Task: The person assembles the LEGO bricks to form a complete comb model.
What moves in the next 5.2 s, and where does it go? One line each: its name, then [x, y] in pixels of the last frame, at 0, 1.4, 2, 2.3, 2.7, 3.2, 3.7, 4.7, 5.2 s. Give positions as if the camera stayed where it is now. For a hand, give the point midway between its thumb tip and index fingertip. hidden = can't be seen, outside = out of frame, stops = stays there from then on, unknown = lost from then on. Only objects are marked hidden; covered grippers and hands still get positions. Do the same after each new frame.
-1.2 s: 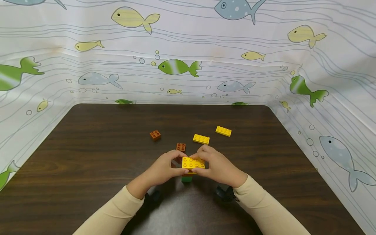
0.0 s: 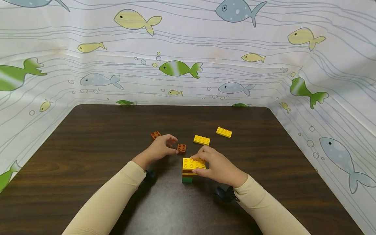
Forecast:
brown square LEGO brick: [182, 148] [182, 148] [179, 144] [178, 141] [176, 141] [178, 145] [183, 152] [188, 160] [188, 161]
left hand: [174, 147] [179, 150] [176, 147] [175, 144] [173, 144] [175, 149] [180, 156] [184, 165] [185, 166]

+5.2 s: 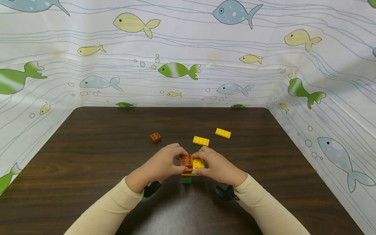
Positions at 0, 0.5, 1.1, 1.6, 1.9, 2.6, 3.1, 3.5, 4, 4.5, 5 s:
right hand: [189, 169] [189, 169] [187, 164] [187, 163] [187, 164] [188, 160] [198, 137] [199, 135] [199, 139] [198, 142] [198, 142]

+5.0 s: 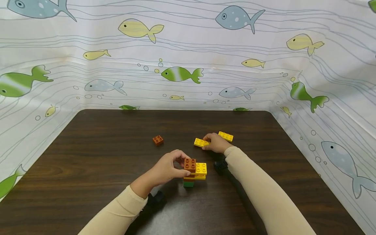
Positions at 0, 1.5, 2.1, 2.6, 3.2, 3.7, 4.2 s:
flat yellow LEGO brick: [201, 143] [200, 149] [200, 155] [197, 159] stops
right hand: [200, 145] [198, 153] [197, 158] [194, 163] stops

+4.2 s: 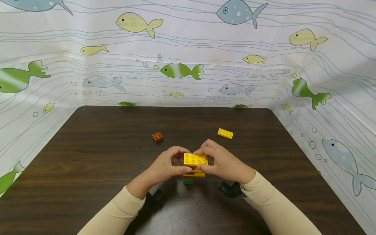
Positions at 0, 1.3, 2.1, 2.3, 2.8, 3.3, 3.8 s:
left hand: [187, 163] [186, 163] [176, 152] [166, 145] [148, 132] [149, 134] [153, 138]

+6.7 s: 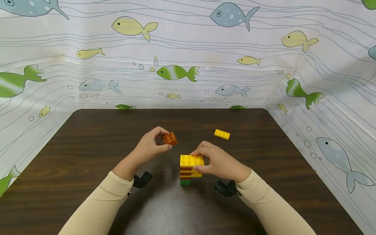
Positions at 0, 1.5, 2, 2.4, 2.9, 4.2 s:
brown square LEGO brick: [170, 139] [185, 156] stops
left hand: [166, 142] [182, 161] stops

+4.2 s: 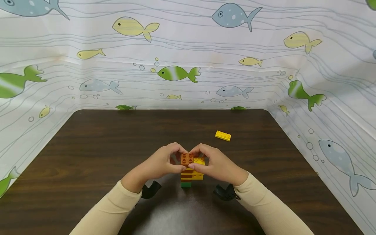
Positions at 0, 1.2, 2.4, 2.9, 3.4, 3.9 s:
right hand: [187, 163] [206, 133] [223, 135] stops

